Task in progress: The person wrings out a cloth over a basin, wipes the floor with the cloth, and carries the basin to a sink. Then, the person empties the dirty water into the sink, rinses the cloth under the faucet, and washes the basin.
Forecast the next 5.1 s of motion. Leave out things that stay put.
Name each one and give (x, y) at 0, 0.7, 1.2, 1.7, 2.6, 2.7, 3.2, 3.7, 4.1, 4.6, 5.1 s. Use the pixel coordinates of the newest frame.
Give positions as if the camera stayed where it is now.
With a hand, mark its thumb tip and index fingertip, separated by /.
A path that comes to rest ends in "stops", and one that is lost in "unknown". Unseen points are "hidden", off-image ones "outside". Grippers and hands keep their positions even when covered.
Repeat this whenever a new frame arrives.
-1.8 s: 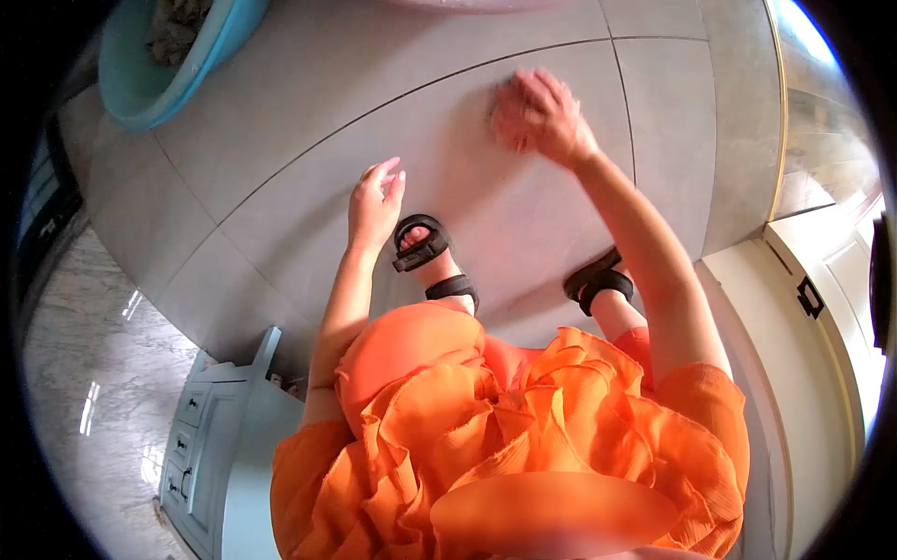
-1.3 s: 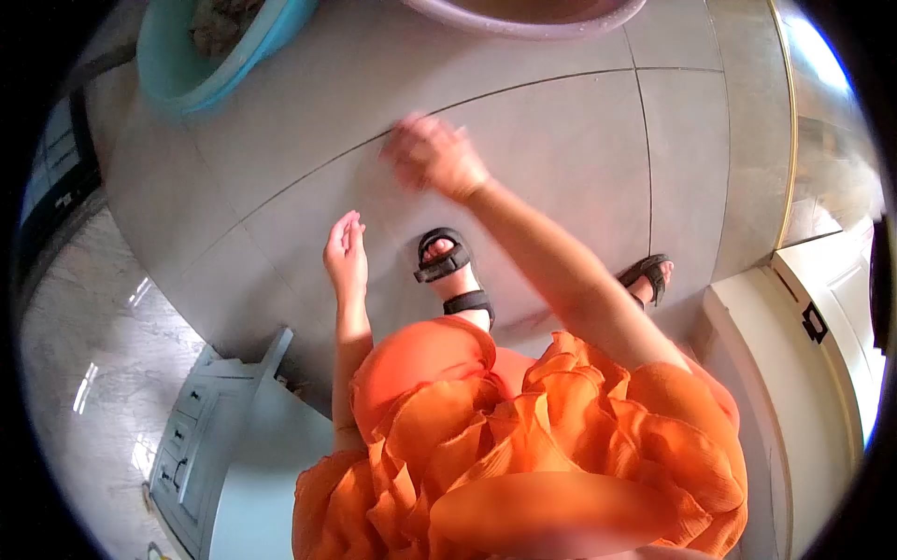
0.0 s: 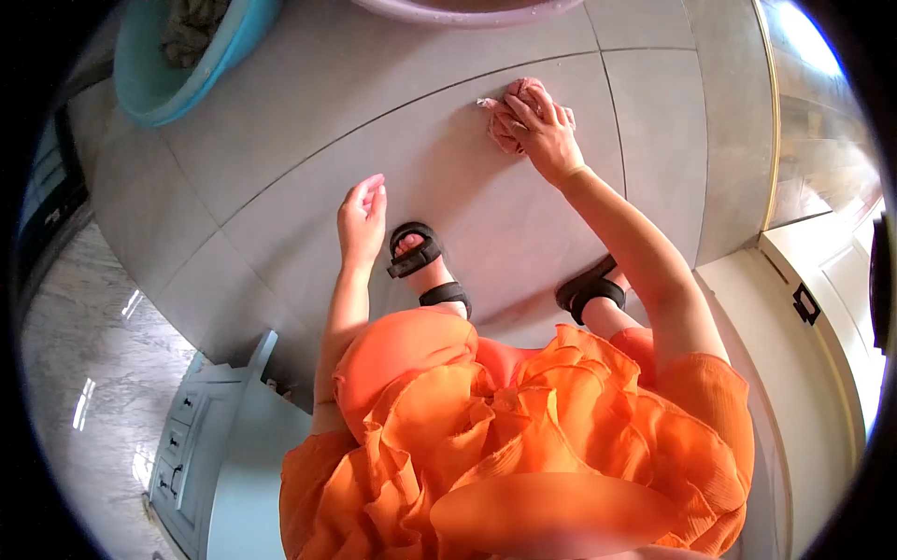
pink cloth: (519, 115) (584, 130) (585, 149) (477, 186) (458, 91) (503, 134) (685, 145) (365, 105) outside outside outside
pink plastic basin: (467, 8) (467, 8) (467, 8) (467, 8) (467, 8) (467, 8) (467, 8) (467, 8) outside outside (533, 50)
left hand: (380, 188)/(380, 178) (497, 190)/(477, 186) (493, 188)/(478, 187) (419, 141)/(415, 127) (391, 132)/(395, 127) (375, 137)/(379, 131) (353, 129)/(360, 122) (285, 79)/(293, 68) outside outside (347, 179)/(313, 179)
right hand: (515, 137)/(493, 112) (578, 143)/(573, 105) (586, 159)/(583, 133) (477, 203)/(456, 186) (455, 115)/(442, 98) (505, 158)/(488, 151) (685, 141)/(694, 138) (364, 125)/(357, 98) outside outside (719, 25)/(726, 41)

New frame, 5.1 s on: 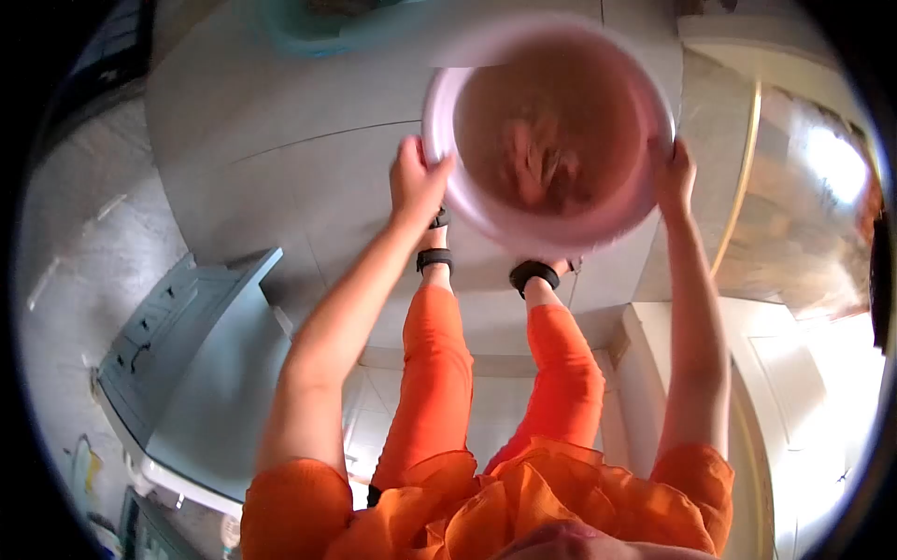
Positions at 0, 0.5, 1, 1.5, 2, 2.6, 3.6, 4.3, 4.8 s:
pink cloth: (541, 161) (541, 161) (541, 161) (541, 161) (541, 161) (173, 513) (161, 509) (170, 523) (155, 494)
pink plastic basin: (548, 133) (474, 464) (203, 536) (160, 511) (164, 481) (169, 467) (167, 482) (152, 491) (134, 481)
left hand: (451, 154)/(430, 147) (359, 508)/(349, 496) outside/(218, 557) (193, 548)/(197, 541) (198, 522)/(201, 516) (183, 521)/(180, 514) (173, 519)/(175, 515) (168, 524)/(174, 524) (153, 496)/(150, 490)
right hand: (653, 137)/(662, 145) (603, 545)/(631, 527) outside (107, 503)/(102, 491) (114, 474)/(111, 459) (124, 479)/(118, 462) (129, 487)/(132, 482) (118, 493)/(121, 496) (138, 523)/(133, 517)

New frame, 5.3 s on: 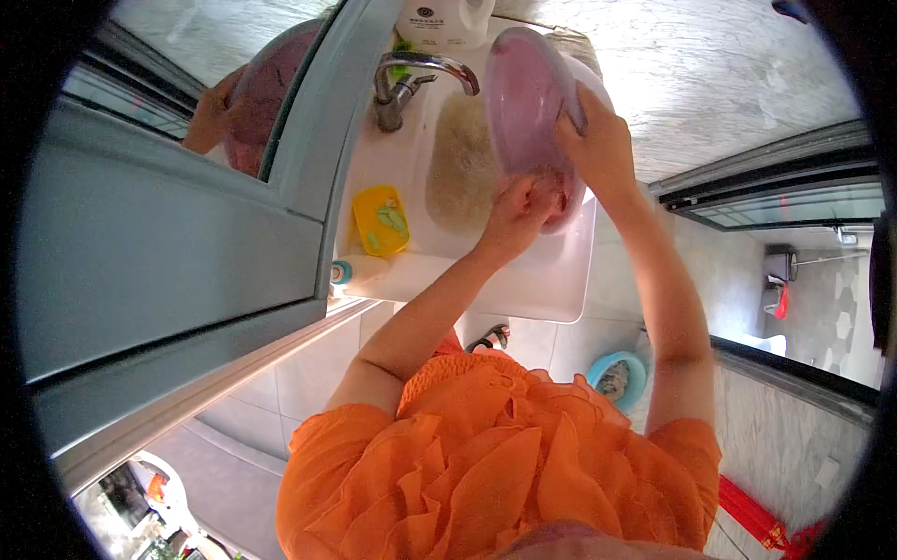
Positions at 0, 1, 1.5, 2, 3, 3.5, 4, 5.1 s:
pink cloth: (544, 192) (542, 180) (524, 182) (522, 156) hidden hidden (506, 153) (482, 155)
pink plastic basin: (540, 129) (499, 165) (489, 173) stops
left hand: (551, 195)/(542, 194) (551, 181)/(542, 184) (503, 157)/(501, 164) (445, 92)/(441, 79) (442, 108)/(449, 107) (472, 133)/(465, 128) (450, 117)/(457, 117) (469, 168)/(459, 149)
right hand: (566, 114)/(572, 79) (571, 187)/(571, 176) (530, 176)/(525, 160) (548, 128)/(530, 126) (508, 113)/(512, 104) (497, 136)/(493, 132) (527, 92)/(512, 92) (500, 169)/(502, 146)

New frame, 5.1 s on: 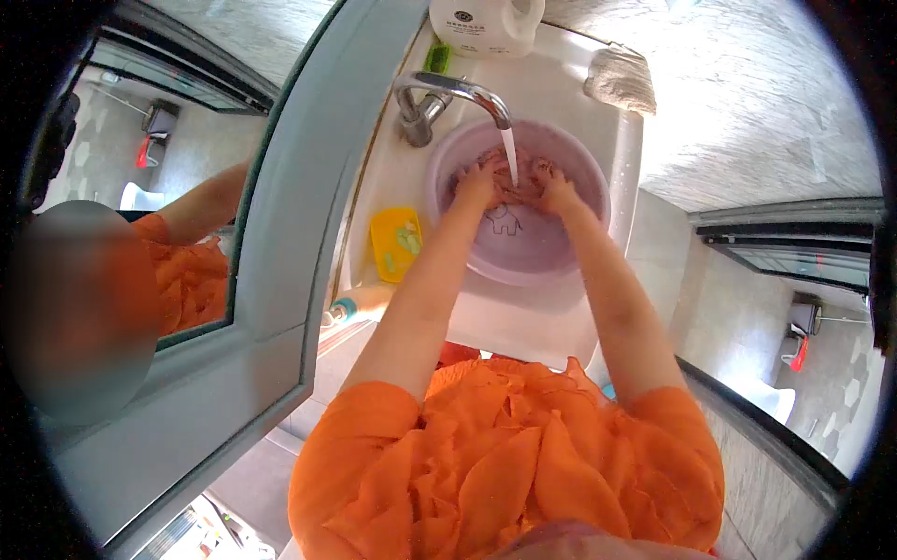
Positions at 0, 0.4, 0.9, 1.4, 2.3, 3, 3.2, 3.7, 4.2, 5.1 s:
pink cloth: (513, 183) (500, 185) (512, 200) (503, 192) (500, 186) (512, 185) (497, 181) (491, 189) (507, 200) (516, 188)
left hand: (499, 193)/(490, 170) (495, 159)/(506, 173) (503, 163)/(514, 172) (500, 159)/(505, 175) (492, 196)/(483, 175) (503, 179)/(484, 170) (497, 157)/(514, 170) (484, 94)/(481, 87) (489, 155)/(492, 152) (499, 168)/(520, 184)
right hand: (531, 199)/(537, 174) (508, 196)/(511, 190) (520, 167)/(518, 166) (512, 180)/(515, 174) (525, 203)/(521, 181) (525, 189)/(528, 177) (497, 184)/(503, 178) (503, 211)/(505, 208) (517, 193)/(514, 184) (494, 206)/(500, 193)

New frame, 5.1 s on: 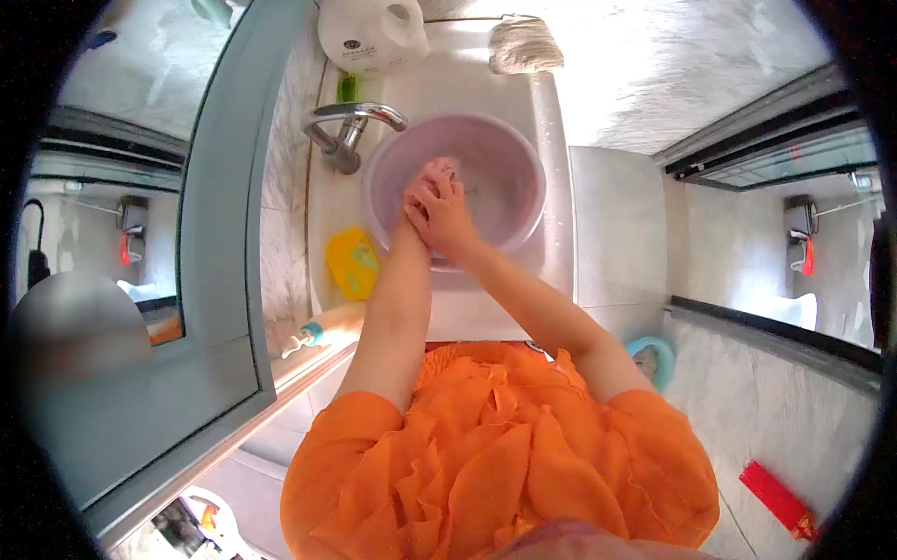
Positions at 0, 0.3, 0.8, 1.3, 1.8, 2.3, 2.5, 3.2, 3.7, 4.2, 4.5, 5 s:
pink cloth: (439, 179) (453, 189) (442, 189) (446, 178) (424, 192) (445, 185) (458, 178) (458, 178) (437, 201) (451, 193) (449, 200) (454, 186)
left hand: (422, 168)/(448, 176) (440, 164)/(450, 166) (437, 161)/(449, 179) (440, 159)/(460, 169) (430, 163)/(441, 176) (438, 155)/(443, 160) (436, 181)/(427, 167) (438, 193)/(424, 176) (431, 163)/(450, 174) (438, 167)/(454, 169) (449, 165)/(468, 179) (471, 193)/(477, 185)
right hand: (416, 201)/(418, 188) (456, 180)/(459, 170) (444, 189)/(450, 179) (442, 170)/(450, 164) (421, 188)/(424, 181) (459, 178)/(466, 164) (475, 216)/(474, 181) (465, 187)/(472, 166) (443, 217)/(452, 211) (462, 155)/(462, 153) (453, 154)/(439, 166) (439, 141)/(437, 154)

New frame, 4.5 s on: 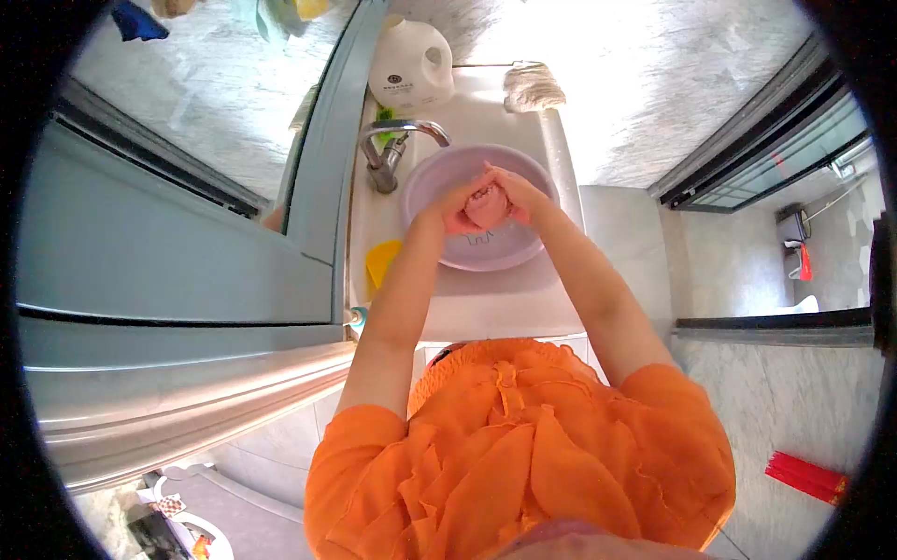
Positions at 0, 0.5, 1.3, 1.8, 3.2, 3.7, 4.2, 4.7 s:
pink cloth: (485, 204) (490, 191) (497, 192) (498, 186) (479, 212) (436, 214) (474, 236) (497, 234)
pink plastic basin: (481, 207) (481, 207) (481, 207) (481, 207) (481, 207) (499, 213) (527, 189) (533, 173)
left hand: (487, 173)/(499, 187) (504, 196)/(507, 192) (506, 190)/(512, 188) (509, 195)/(496, 182) (476, 225)/(462, 217) (447, 228)/(431, 223) (491, 239)/(487, 243) (510, 232)/(505, 236)
right hand: (488, 165)/(476, 176) (480, 152)/(476, 164) (476, 154)/(475, 159) (495, 160)/(499, 160) (531, 240)/(537, 253) (545, 242)/(543, 244) (575, 185)/(576, 181) (576, 163)/(577, 162)

